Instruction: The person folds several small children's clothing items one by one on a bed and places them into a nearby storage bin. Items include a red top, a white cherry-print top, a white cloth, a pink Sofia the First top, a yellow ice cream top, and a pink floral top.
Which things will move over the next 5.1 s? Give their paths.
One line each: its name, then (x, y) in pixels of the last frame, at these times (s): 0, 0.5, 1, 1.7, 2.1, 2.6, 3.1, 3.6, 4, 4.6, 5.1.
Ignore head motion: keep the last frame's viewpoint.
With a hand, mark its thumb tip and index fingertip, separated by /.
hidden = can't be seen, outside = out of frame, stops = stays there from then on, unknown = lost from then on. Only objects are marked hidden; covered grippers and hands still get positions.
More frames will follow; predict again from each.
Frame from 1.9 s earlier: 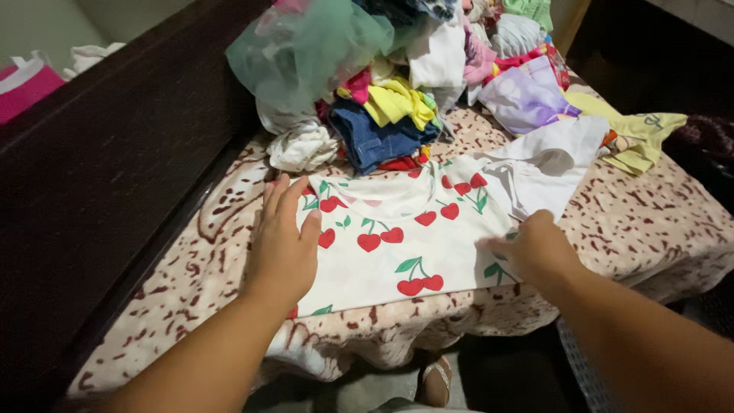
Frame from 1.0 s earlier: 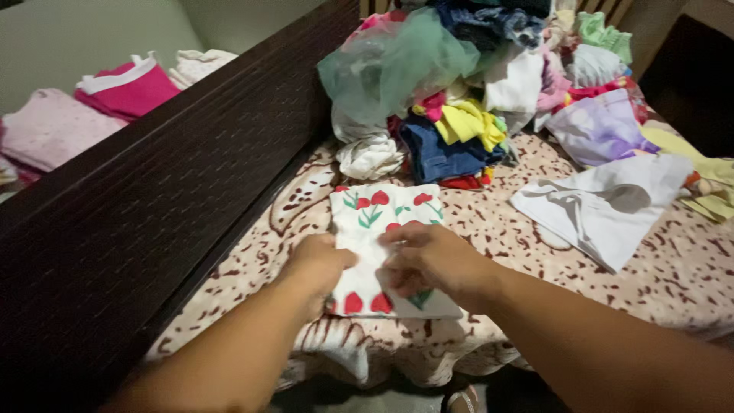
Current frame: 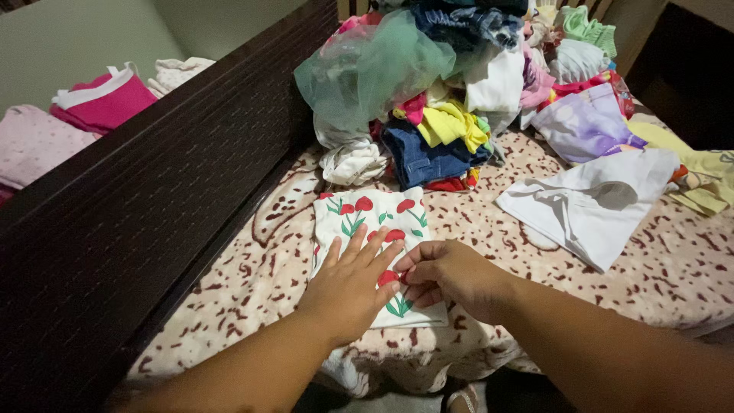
white cherry-print top: (376, 255) (376, 253) (392, 249) (373, 240) (323, 272) (289, 257) (295, 297) (400, 206) (452, 255) (471, 181) (434, 53)
left hand: (395, 290)/(397, 243) (394, 290)/(397, 240) (331, 295)/(345, 247) (335, 288)/(311, 293) (256, 244)/(267, 244) (223, 230)/(248, 238) (289, 199)/(293, 224) (342, 208)/(336, 198) (490, 186)/(474, 181) (407, 227)/(396, 264) outside/(453, 27)
right hand: (408, 273)/(401, 271) (408, 274)/(401, 269) (367, 260)/(369, 262) (353, 263)/(356, 266) (255, 224)/(285, 253) (226, 216)/(229, 221) (291, 243)/(267, 217) (447, 131)/(437, 125) (493, 220)/(460, 203) (530, 87)/(485, 114) outside/(439, 7)

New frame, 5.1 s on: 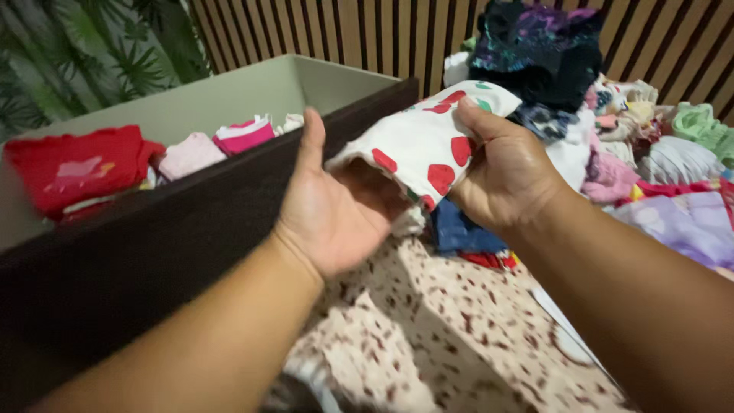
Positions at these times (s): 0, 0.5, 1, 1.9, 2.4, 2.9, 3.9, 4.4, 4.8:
white cherry-print top: (424, 140) (286, 76) (298, 98) (303, 124) (296, 126) stops
white cloth: (579, 327) (579, 327) (579, 327) (579, 327) (579, 327) (638, 331) (501, 254) (468, 258) (443, 246)
left hand: (301, 106)/(411, 126) (253, 49)/(273, 48) (286, 104)/(294, 106) (302, 121)/(302, 125) (443, 206)/(442, 216) (578, 397)/(595, 382) (443, 195)/(451, 197) (409, 206)/(417, 198) (446, 215)/(455, 217)
right hand: (466, 101)/(434, 107) (346, 76)/(343, 83) (379, 116)/(386, 113) (380, 134)/(387, 129) (470, 218)/(474, 208) outside/(717, 412) (601, 236)/(591, 244) (508, 223)/(492, 222) (468, 215)/(474, 200)

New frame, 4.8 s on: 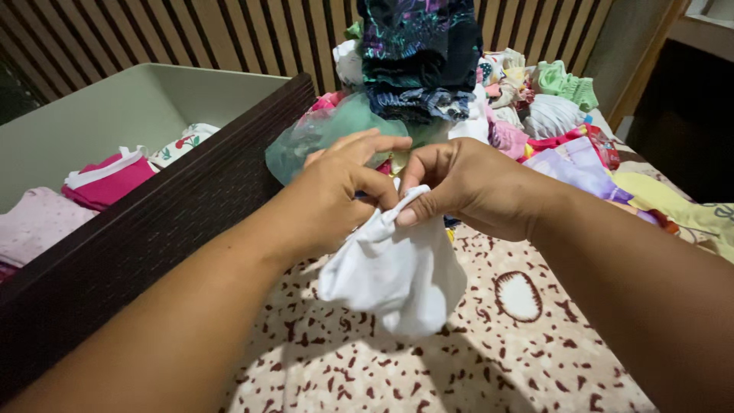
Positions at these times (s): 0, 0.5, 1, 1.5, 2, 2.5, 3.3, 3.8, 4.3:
white cloth: (392, 266) (384, 235) (358, 222) (339, 217) (340, 217) (393, 235) (369, 261) (386, 216) (352, 106)
left hand: (382, 219)/(392, 219) (354, 195)/(337, 192) (326, 170)/(335, 162) (318, 151)/(324, 147) (316, 150)/(325, 143) (324, 201)/(318, 200) (370, 207)/(353, 190) (315, 221)/(313, 219) (243, 68)/(337, 97)
right hand: (405, 215)/(407, 198) (426, 185)/(438, 174) (421, 194)/(414, 183) (411, 225)/(387, 179) (382, 206)/(384, 196) (446, 171)/(450, 160) (374, 204)/(368, 210) (429, 145)/(414, 154) (386, 106)/(380, 99)

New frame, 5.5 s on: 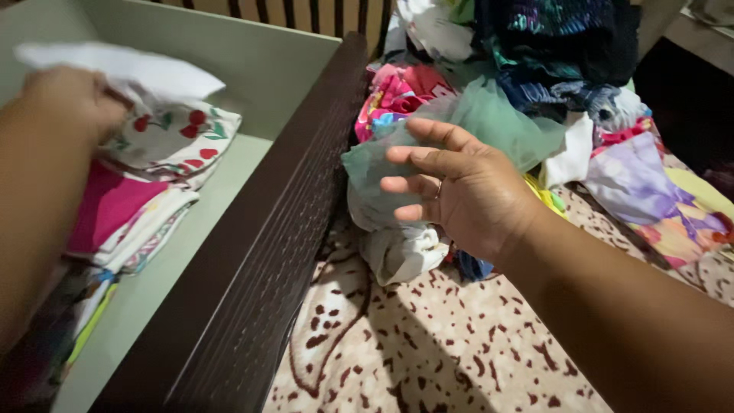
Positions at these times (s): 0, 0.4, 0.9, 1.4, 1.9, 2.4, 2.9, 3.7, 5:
white cloth: (126, 71) (174, 120) (230, 152) hidden hidden hidden hidden hidden hidden
pink and purple Sofia the First top: (645, 189) (645, 189) (645, 189) (645, 189) (602, 187) (656, 349) (665, 236) (603, 335) outside
left hand: (92, 121)/(100, 113) (117, 136)/(121, 134) (364, 103)/(354, 113) (663, 245)/(651, 251) (605, 229)/(596, 232) (641, 283)/(658, 270) (590, 236)/(632, 230) (698, 391)/(657, 372) outside
right hand: (414, 150)/(408, 125) (417, 150)/(408, 126) (492, 150)/(480, 122) outside outside outside/(717, 241) (689, 274)/(667, 237) (666, 358)/(671, 367) outside

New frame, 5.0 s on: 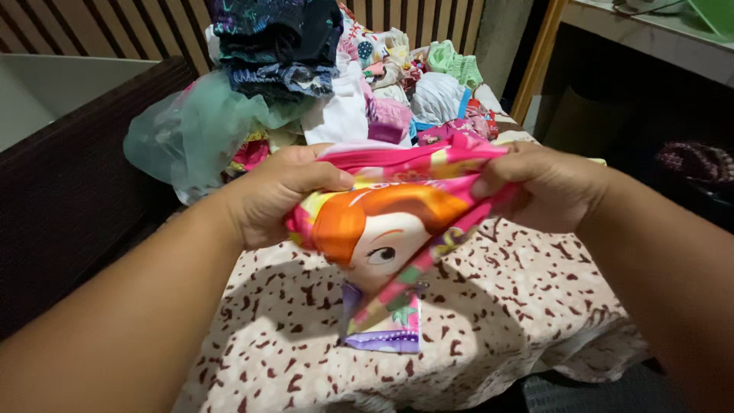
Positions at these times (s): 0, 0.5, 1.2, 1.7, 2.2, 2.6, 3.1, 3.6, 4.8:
pink and purple Sofia the First top: (390, 229) (397, 249) (356, 217) (365, 257) (376, 284) (373, 281) (387, 288) (384, 288) (367, 277)
left hand: (347, 182)/(371, 167) (316, 202)/(356, 203) (226, 111)/(258, 134) (272, 323)/(272, 330) (371, 300)/(370, 283) (348, 311)/(314, 264) (294, 256)/(280, 260) (288, 253)/(286, 254) (358, 299)/(315, 260)
right hand: (478, 192)/(447, 178) (489, 186)/(443, 204) (486, 96)/(462, 122) (500, 258)/(498, 260) (378, 292)/(367, 264) (421, 268)/(423, 229) (431, 224)/(441, 225) (434, 204)/(432, 211) (417, 265)/(422, 228)

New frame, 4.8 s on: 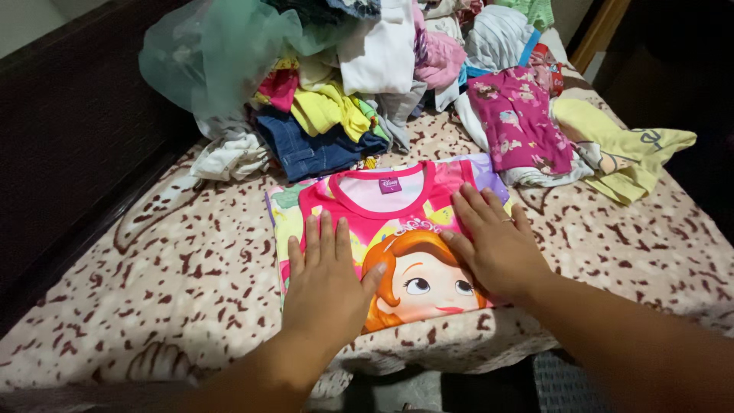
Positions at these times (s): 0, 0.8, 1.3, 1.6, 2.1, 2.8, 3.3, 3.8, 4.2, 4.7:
pink and purple Sofia the First top: (392, 243) (391, 239) (335, 246) (338, 251) (349, 243) (419, 166) (388, 245) (390, 242) (394, 238) (379, 241)
left hand: (381, 267)/(338, 217) (264, 220)/(278, 206) (310, 260)/(317, 256) (305, 277)/(270, 253) (316, 268)/(293, 261) (351, 173)/(352, 152) (304, 290)/(329, 282) (337, 204)/(329, 206) (345, 194)/(338, 171) (359, 232)/(329, 189)
right hand: (449, 237)/(459, 196) (461, 194)/(456, 189) (362, 241)/(355, 216) (388, 250)/(394, 246) (408, 236)/(412, 232) (515, 115)/(501, 95) (489, 279)/(481, 281) (458, 204)/(470, 207) (444, 206)/(452, 174) (413, 233)/(430, 190)

